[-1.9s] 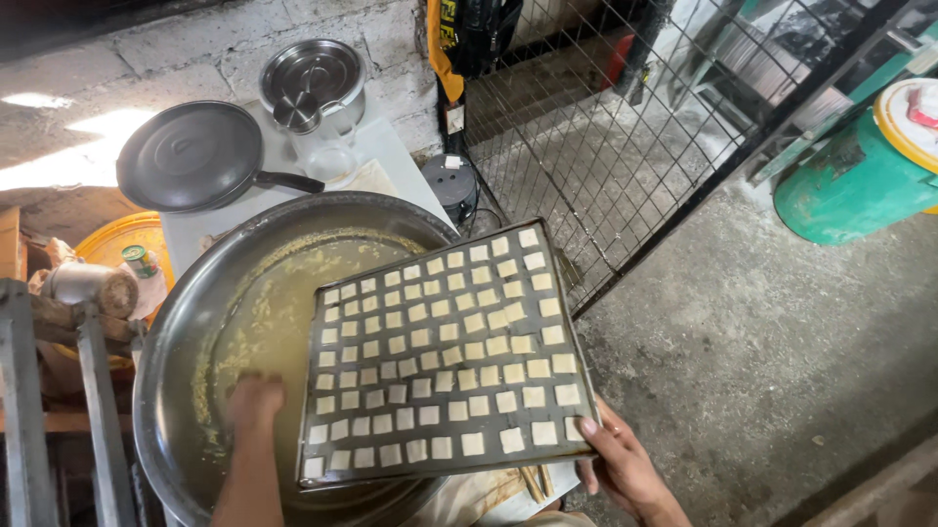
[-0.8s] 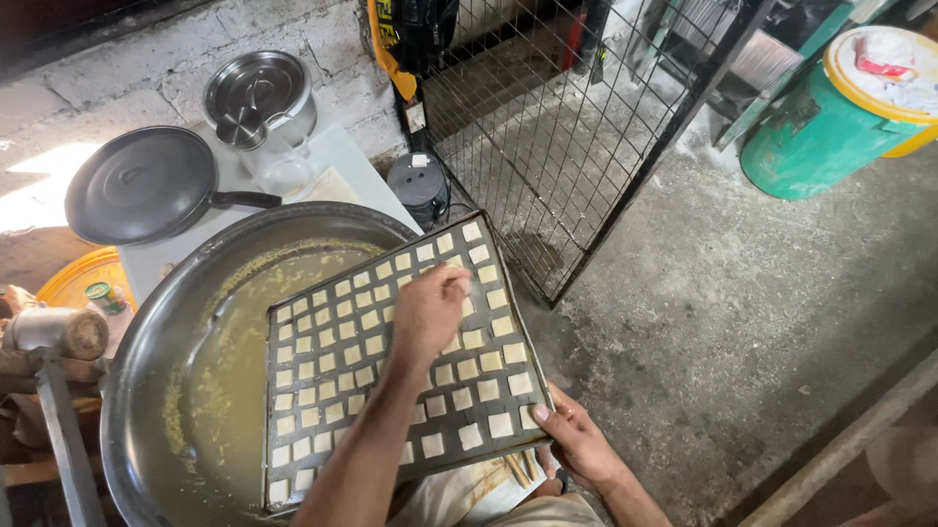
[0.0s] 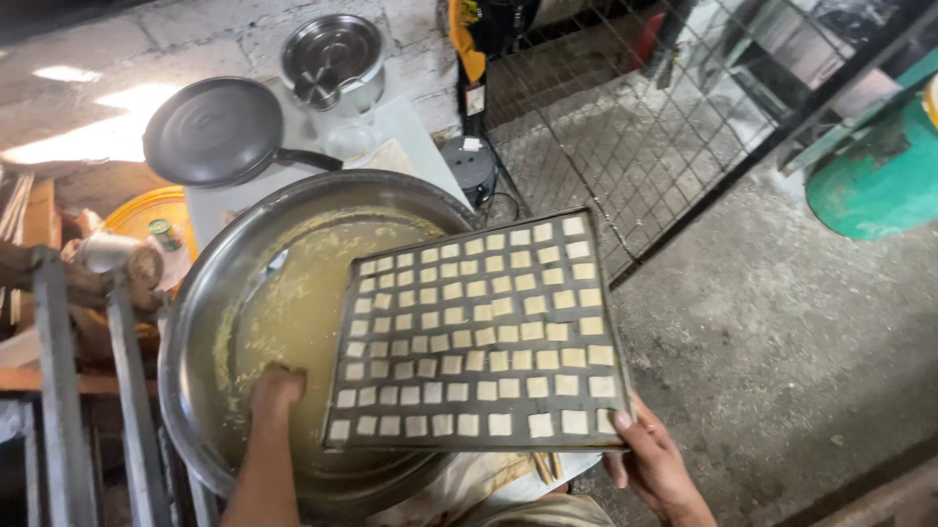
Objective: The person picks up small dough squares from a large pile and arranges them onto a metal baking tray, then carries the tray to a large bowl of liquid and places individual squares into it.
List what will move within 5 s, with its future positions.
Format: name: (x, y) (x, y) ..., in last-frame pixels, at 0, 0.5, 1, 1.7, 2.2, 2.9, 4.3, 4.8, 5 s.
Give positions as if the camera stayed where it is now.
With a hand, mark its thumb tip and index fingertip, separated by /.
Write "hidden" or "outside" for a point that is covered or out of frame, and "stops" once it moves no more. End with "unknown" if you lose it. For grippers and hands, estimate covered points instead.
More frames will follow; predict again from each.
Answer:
gray metal baking tray with dough squares: (476, 337) (493, 318) (434, 308) (477, 321) (463, 320) (471, 327) (436, 295) (483, 302) (490, 298)
left hand: (304, 370)/(290, 377) (382, 338)/(394, 357) (489, 289)/(504, 294) (366, 296)/(369, 288) (480, 355)/(478, 344) (424, 337)/(425, 334) (484, 303)/(500, 308) (294, 393)/(300, 405) (312, 363)/(327, 369)
right hand: (615, 426)/(598, 388) (629, 409)/(610, 386) (561, 386)/(545, 366) (616, 414)/(593, 393) (607, 411)/(584, 397) (616, 417)/(594, 398) (553, 384)/(540, 358) (615, 396)/(597, 370) (621, 394)/(604, 364)

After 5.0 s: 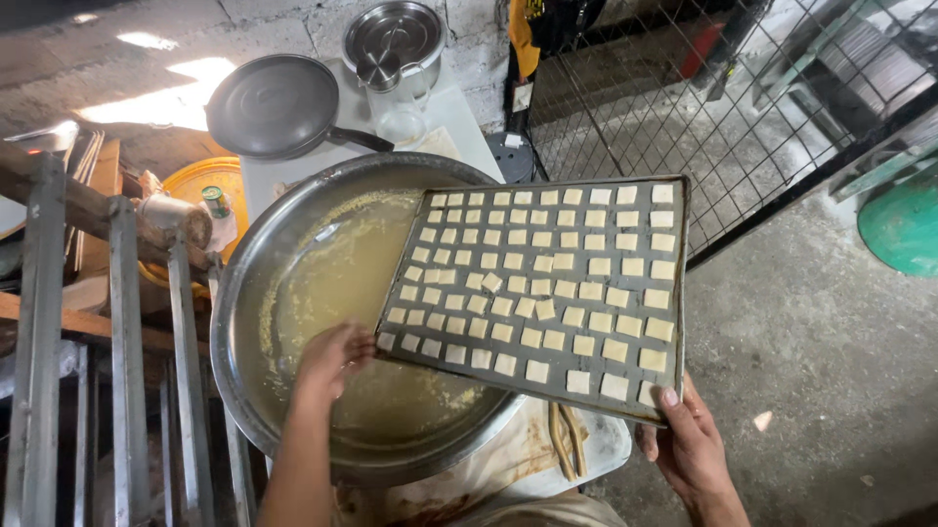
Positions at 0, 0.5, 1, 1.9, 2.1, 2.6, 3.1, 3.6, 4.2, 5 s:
gray metal baking tray with dough squares: (536, 288) (493, 262) (511, 278) (497, 310) (481, 315) (516, 327) (530, 342) (495, 337) (519, 346) (523, 337)
left hand: (355, 334)/(368, 341) (571, 333)/(574, 357) (307, 341)/(306, 354) (527, 242)/(540, 256) (592, 209)/(604, 222) (329, 299)/(315, 307) (410, 232)/(421, 241) (588, 142)/(598, 176) (323, 351)/(314, 350) (470, 344)/(474, 339)
right hand: (664, 396)/(647, 366) (598, 366)/(587, 336) (635, 381)/(621, 354) (634, 414)/(617, 378) (615, 412)/(594, 379) (665, 436)/(641, 397) (685, 447)/(671, 405) (636, 427)/(610, 386) (678, 447)/(671, 405) (680, 438)/(660, 397)

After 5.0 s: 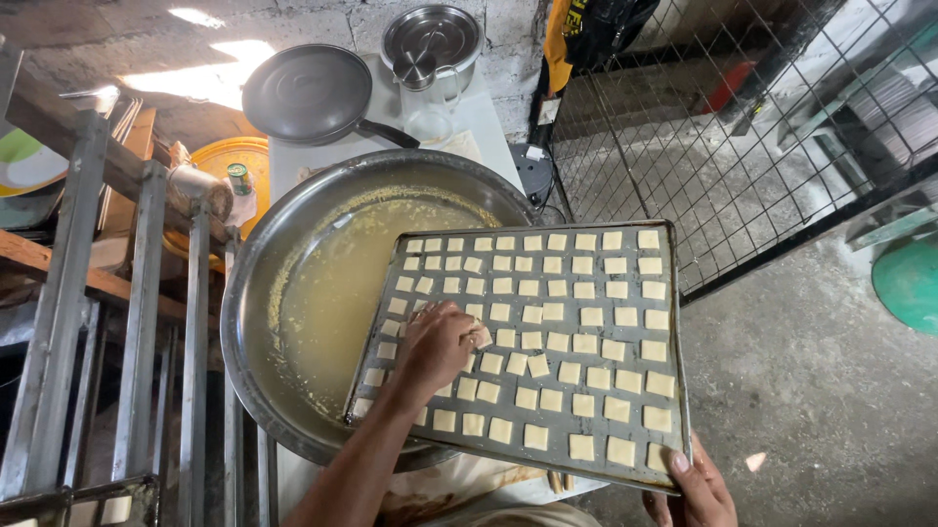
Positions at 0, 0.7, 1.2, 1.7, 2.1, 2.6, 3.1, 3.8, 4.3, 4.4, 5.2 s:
gray metal baking tray with dough squares: (525, 344) (531, 345) (532, 338) (536, 337) (534, 333) (530, 339) (554, 344) (553, 347) (569, 352) (572, 352) (563, 346)
left hand: (471, 346)/(475, 342) (471, 283)/(474, 282) (544, 376)/(545, 358) (537, 397)/(534, 391) (576, 439)/(566, 427) (534, 399)/(535, 399) (425, 297)/(435, 299) (433, 341)/(449, 345) (403, 342)/(412, 344) (414, 345)/(426, 354) (504, 391)/(505, 391)
right hand: (671, 462)/(654, 420) (687, 461)/(663, 417) (692, 439)/(663, 404) (701, 424)/(674, 401) (695, 417)/(671, 393) (691, 428)/(664, 401) (714, 443)/(700, 410) (721, 439)/(692, 403) (742, 443)/(707, 401) (745, 439)/(710, 396) (735, 426)/(705, 393)

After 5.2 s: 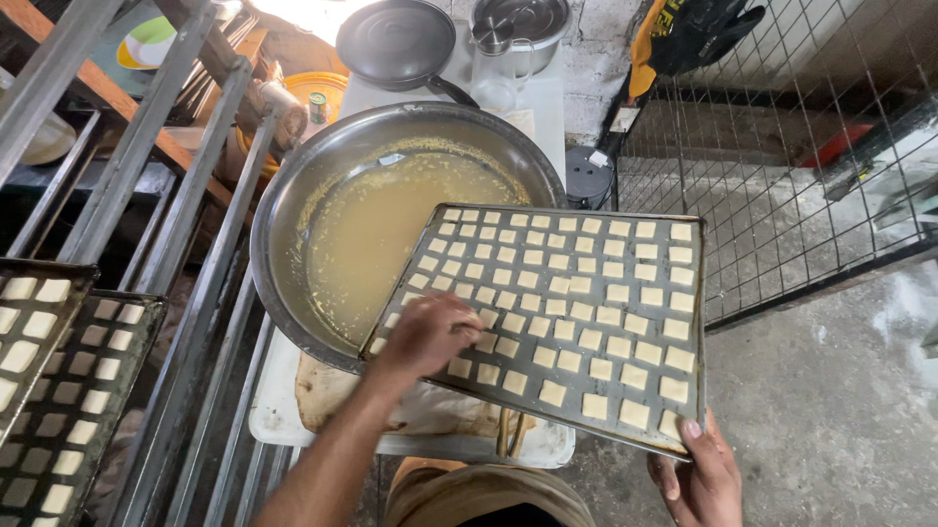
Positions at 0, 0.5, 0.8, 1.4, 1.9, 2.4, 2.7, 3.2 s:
gray metal baking tray with dough squares: (545, 312) (541, 310) (547, 309) (546, 310) (554, 320) (533, 336) (528, 348) (538, 344)
left hand: (476, 334)/(478, 337) (507, 365)/(505, 370) (509, 386)/(507, 385) (530, 393)/(519, 389) (501, 406)/(496, 406) (599, 349)/(595, 356) (511, 347)/(519, 352) outside
right hand: (685, 430)/(669, 396) (672, 427)/(660, 409) (675, 426)/(663, 404) (668, 428)/(654, 404) (672, 435)/(657, 402) (651, 451)/(636, 430) (655, 454)/(639, 428) (719, 382)/(714, 390)

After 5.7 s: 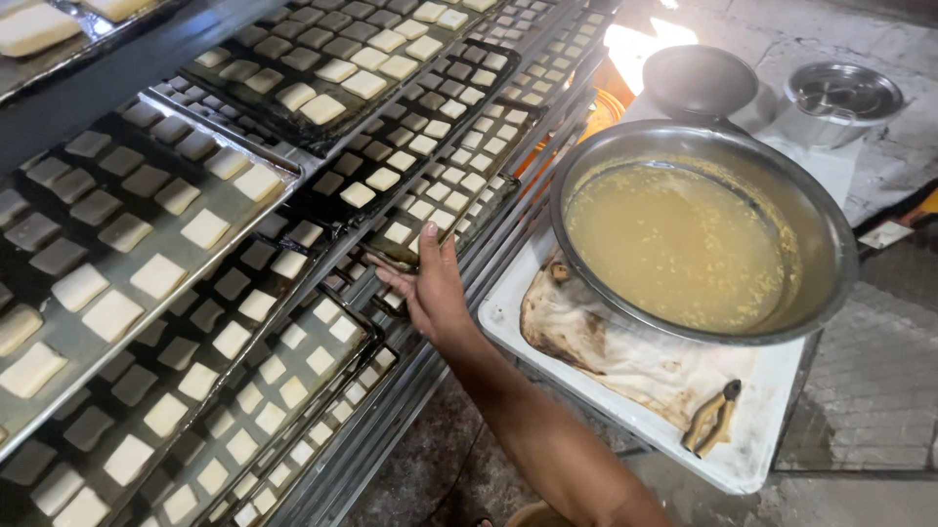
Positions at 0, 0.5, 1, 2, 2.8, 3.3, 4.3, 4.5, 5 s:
dark metal baking tray with dough squares: (451, 183) (547, 244) (797, 319) (787, 414) (776, 328) (762, 378) (778, 356) (776, 360) (781, 381)
right hand: (437, 236)/(438, 230) (683, 378)/(625, 364) outside/(859, 495) outside (849, 489)/(814, 465) outside (845, 525)/(815, 495) outside/(817, 506) outside/(822, 522)

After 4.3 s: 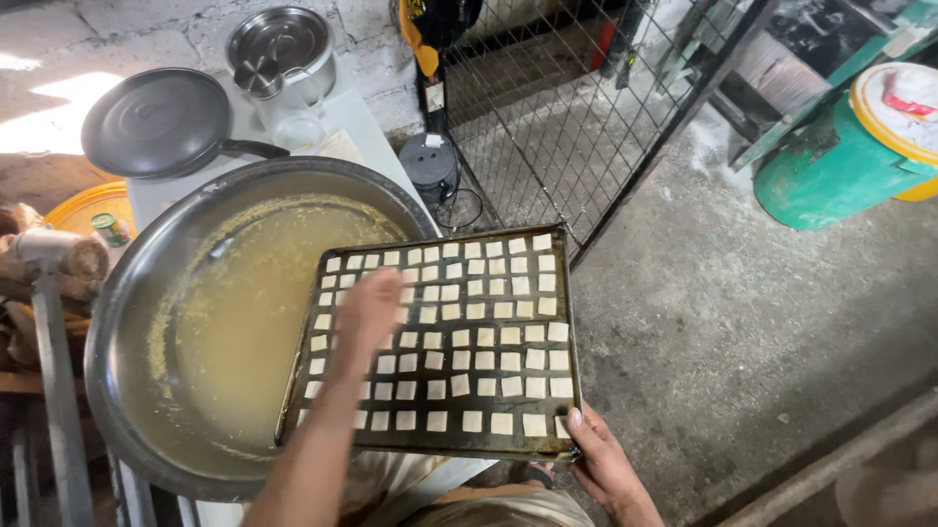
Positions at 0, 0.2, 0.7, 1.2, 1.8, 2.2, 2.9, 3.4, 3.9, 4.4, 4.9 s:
dark metal baking tray with dough squares: (437, 340) (440, 338) (460, 340) (434, 338) (452, 341) (450, 343) (445, 332) (466, 322) (441, 305) (464, 320) (460, 315)
left hand: (389, 303)/(402, 292) (263, 364)/(239, 373) (358, 342)/(367, 362) (547, 331)/(555, 348) (266, 389)/(252, 399) (384, 374)/(397, 389) (271, 376)/(247, 385) (343, 378)/(357, 392) (500, 350)/(516, 372) (266, 393)/(263, 402) (459, 350)/(470, 370)
right hand: (572, 419)/(547, 405) (580, 418)/(554, 408) (593, 419)/(566, 410) (570, 419)/(546, 401) (593, 417)/(568, 405) (584, 422)/(558, 406) (581, 418)/(552, 399) (597, 409)/(567, 391) (563, 396)/(544, 372) (595, 414)/(570, 396) (588, 414)/(563, 395)

